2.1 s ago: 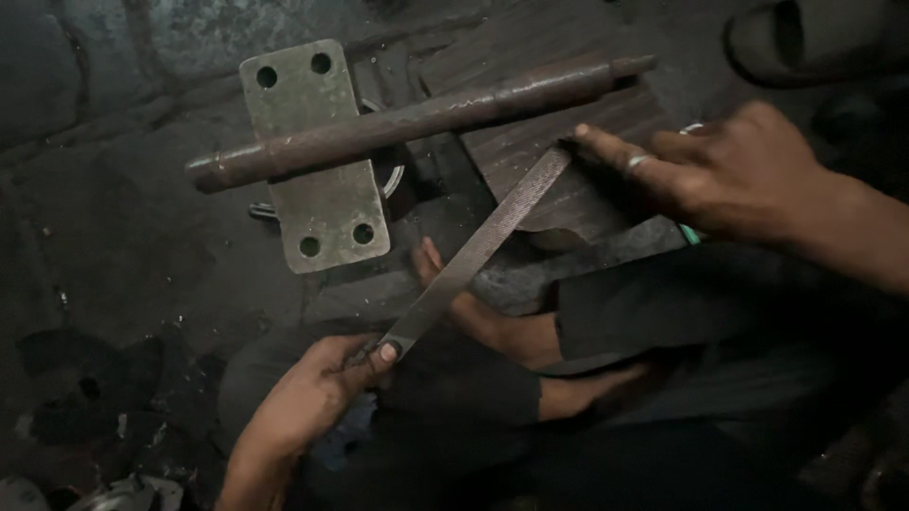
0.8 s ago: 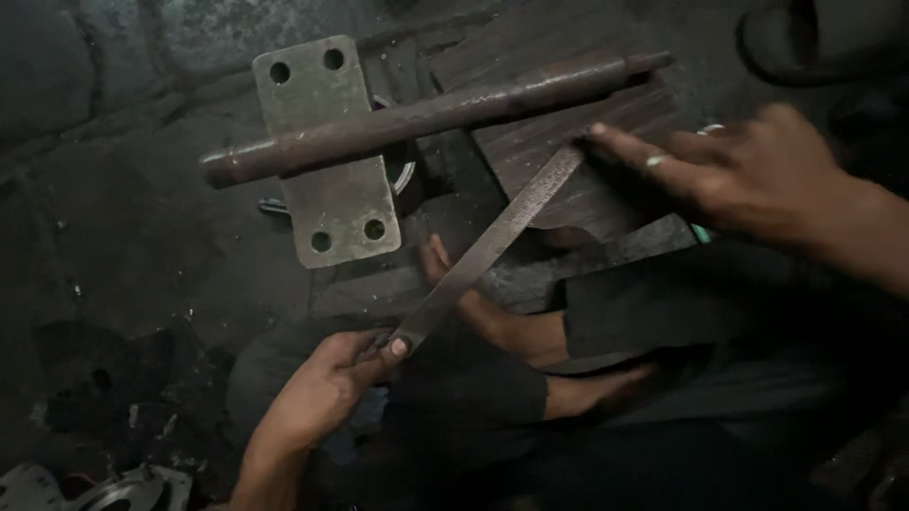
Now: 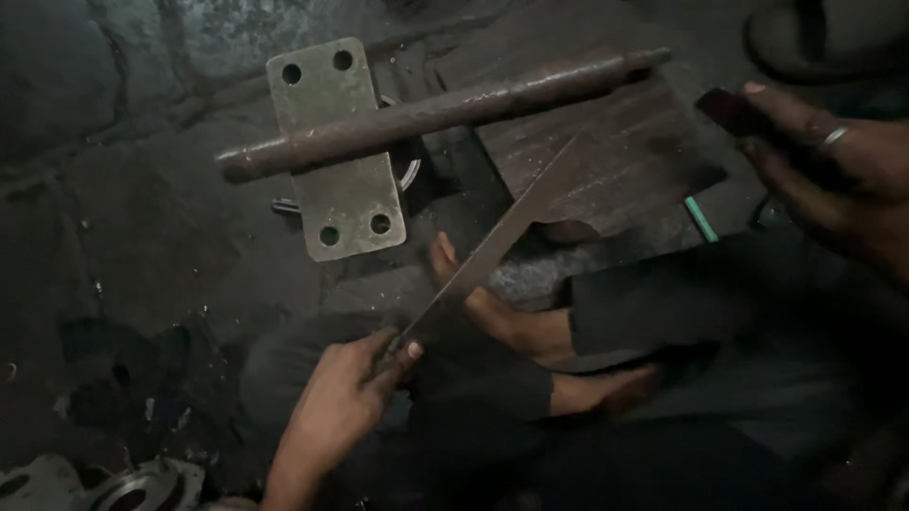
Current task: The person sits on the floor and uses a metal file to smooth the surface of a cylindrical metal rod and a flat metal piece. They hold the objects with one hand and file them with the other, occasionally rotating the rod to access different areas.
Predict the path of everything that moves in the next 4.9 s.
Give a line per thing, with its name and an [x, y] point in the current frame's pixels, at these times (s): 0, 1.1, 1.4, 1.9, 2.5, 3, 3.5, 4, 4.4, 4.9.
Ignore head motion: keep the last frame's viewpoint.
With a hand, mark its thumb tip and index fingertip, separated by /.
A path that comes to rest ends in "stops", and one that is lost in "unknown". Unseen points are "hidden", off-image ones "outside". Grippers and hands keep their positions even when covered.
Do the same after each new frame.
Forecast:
long flat metal file: [480, 263] [500, 278] [494, 272] [483, 277] [532, 243] stops
dark flat metal piece: [767, 136] [750, 182] [644, 178] [632, 193] [640, 205] [646, 213] stops
blue cloth rag: [396, 407] [396, 407] [396, 407] [252, 350] [325, 281] [389, 221] [389, 226] [385, 228] stops
left hand: [418, 347]/[402, 365] [445, 382]/[438, 388] [435, 366]/[430, 399] [298, 384]/[271, 370] [518, 284]/[501, 227] [478, 272]/[475, 254] stops
right hand: [756, 157]/[736, 105] [730, 203]/[735, 153] [653, 197]/[636, 143] [646, 204]/[616, 157] [662, 204]/[622, 168] [660, 217]/[630, 189] [667, 214]/[629, 188] stops

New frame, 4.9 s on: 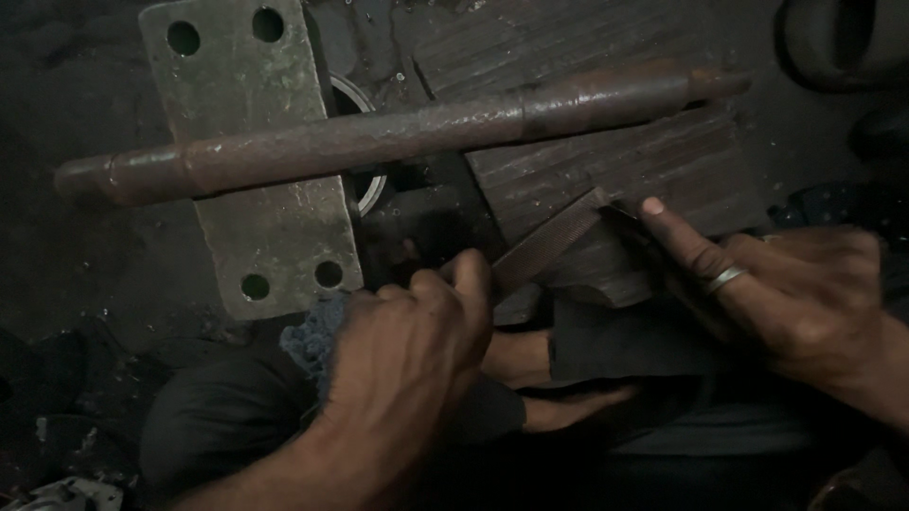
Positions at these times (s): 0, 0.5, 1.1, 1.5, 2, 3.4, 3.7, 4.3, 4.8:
dark flat metal piece: [668, 263] [670, 263] [669, 263] [676, 261] [665, 260] [644, 246] [651, 252] [618, 239] [649, 225]
blue cloth rag: [313, 338] [310, 339] [306, 342] [304, 347] [307, 348] [309, 381] [310, 387] [312, 399] [303, 391]
right hand: [690, 254]/[653, 225] [685, 264]/[656, 229] [688, 263]/[656, 226] [689, 257]/[659, 224] [714, 246]/[653, 220] [705, 240]/[630, 213] [709, 242]/[635, 216] [684, 232]/[609, 217] [688, 240]/[643, 191]

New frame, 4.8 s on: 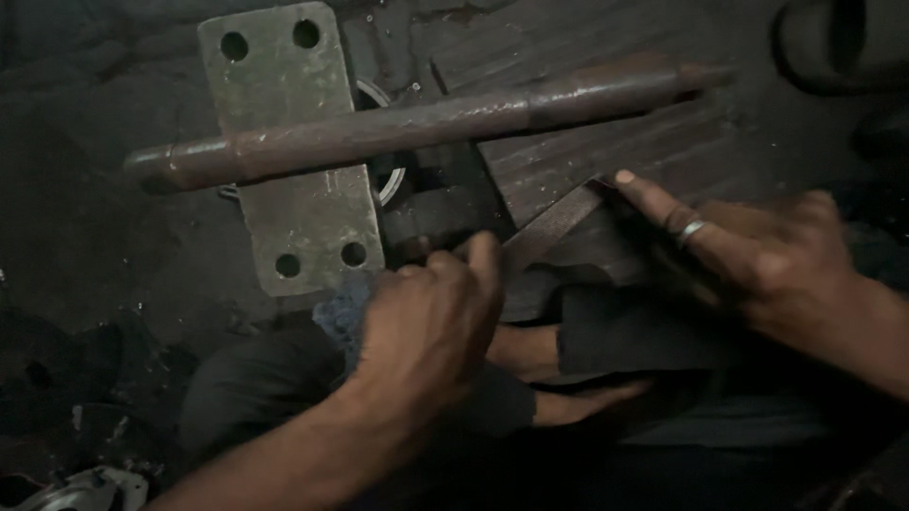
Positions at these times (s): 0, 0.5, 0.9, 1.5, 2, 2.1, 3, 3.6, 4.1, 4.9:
dark flat metal piece: [646, 226] [648, 228] [643, 226] [637, 234] [626, 227] [635, 235] [659, 234] [667, 242] [655, 241] [640, 241]
left hand: [462, 311]/[460, 279] [464, 292]/[459, 277] [466, 296]/[463, 270] [467, 296]/[465, 277] [467, 280]/[462, 273] [466, 282]/[461, 274] [469, 302]/[464, 272] [466, 306]/[460, 273] [458, 319]/[455, 270] [472, 287]/[461, 284]
right hand: [684, 240]/[638, 193] [671, 250]/[639, 185] [666, 250]/[626, 182] [678, 228]/[624, 188] [667, 221]/[615, 186] [674, 221]/[617, 188] [671, 250]/[642, 195] [681, 252]/[653, 206] [690, 257]/[642, 206] [682, 252]/[615, 205]

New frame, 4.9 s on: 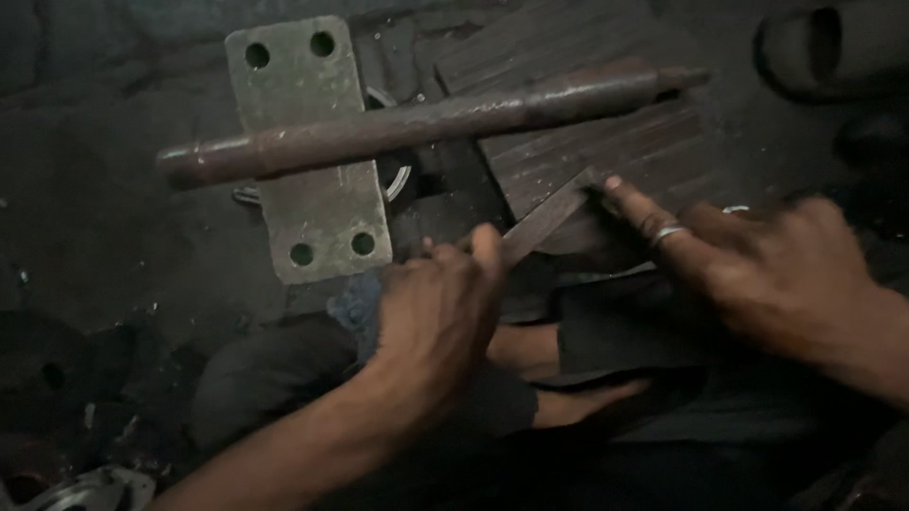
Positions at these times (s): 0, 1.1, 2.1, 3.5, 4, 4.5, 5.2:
long flat metal file: [514, 246] [516, 244] [515, 255] [515, 255] [514, 252] [514, 252] [528, 269]
dark flat metal piece: [632, 231] [622, 230] [653, 239] [645, 234] [630, 243] [603, 231] [760, 251]
blue cloth rag: [355, 308] [356, 309] [357, 315] [357, 318] [354, 314] [358, 309] [381, 376]
left hand: [474, 277]/[463, 274] [467, 282]/[462, 269] [468, 295]/[465, 269] [464, 324]/[465, 265] [469, 282]/[465, 268] [473, 277]/[469, 269] [499, 323]/[489, 297]
right hand: [672, 242]/[607, 198] [672, 238]/[604, 196] [657, 268]/[632, 201] [670, 263]/[630, 199] [688, 249]/[606, 202] [672, 244]/[595, 199] [755, 265]/[756, 215]

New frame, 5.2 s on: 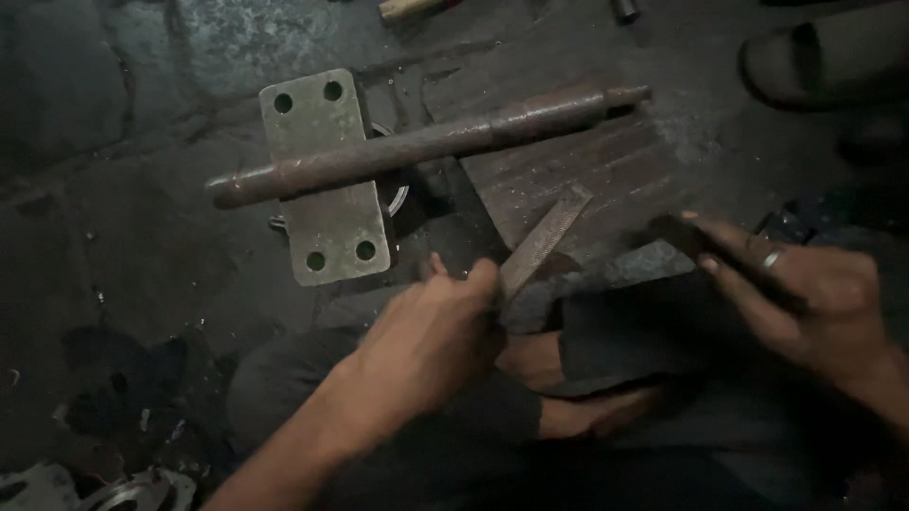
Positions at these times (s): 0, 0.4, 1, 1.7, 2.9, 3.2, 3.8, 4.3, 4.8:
long flat metal file: [508, 278] [463, 338] [497, 306] [501, 285] [513, 292] [509, 294] [513, 289] stops
dark flat metal piece: [716, 255] [722, 264] [687, 282] [629, 262] [655, 271] [646, 266] [654, 257] [664, 254] [675, 254]
blue cloth rag: [378, 374] [390, 411] [380, 367] [370, 321] [379, 324] stops
left hand: [484, 327]/[474, 304] [477, 344]/[495, 314] [511, 335]/[489, 312] [478, 311]/[464, 293] [495, 327]/[481, 289] [494, 339]/[482, 279] [494, 333]/[485, 290] [499, 333]/[485, 291] [507, 338]/[486, 302]
right hand: [715, 270]/[707, 223] [721, 286]/[718, 238] [688, 295]/[672, 247] [639, 278]/[609, 217] [665, 290]/[647, 246] [651, 284]/[647, 239] [656, 272]/[640, 219] [663, 267]/[648, 217] [676, 271]/[658, 223]

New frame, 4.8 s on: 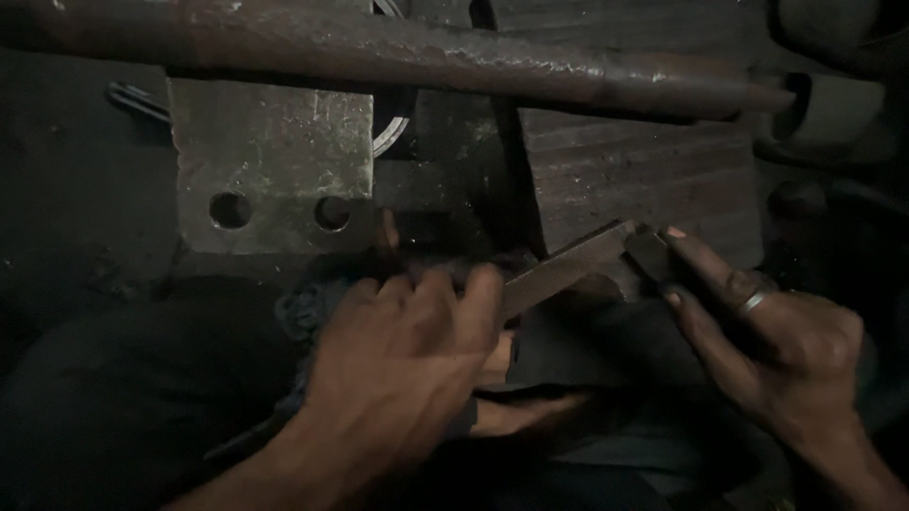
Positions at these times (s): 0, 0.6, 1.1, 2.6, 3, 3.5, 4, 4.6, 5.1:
dark flat metal piece: [686, 284] [671, 305] [628, 287] [652, 278] [647, 273] [645, 285] [656, 280] [652, 283] [644, 277]
blue cloth rag: [307, 312] [303, 313] [308, 305] [315, 308] [311, 306] [311, 309] [313, 308] [326, 318] [311, 305]
left hand: [486, 354]/[465, 300] [538, 386]/[452, 319] [467, 340]/[464, 288] [468, 333]/[459, 296] [462, 327]/[453, 303] [468, 339]/[462, 294] [473, 348]/[469, 276] [479, 323]/[462, 305] [482, 319]/[462, 302]
right hand: [676, 301]/[682, 246] [723, 299]/[659, 267] [701, 300]/[629, 264] [682, 307]/[648, 230] [726, 295]/[648, 227] [729, 310]/[645, 236] [710, 301]/[648, 237] [649, 297]/[640, 229] [632, 306]/[636, 223]

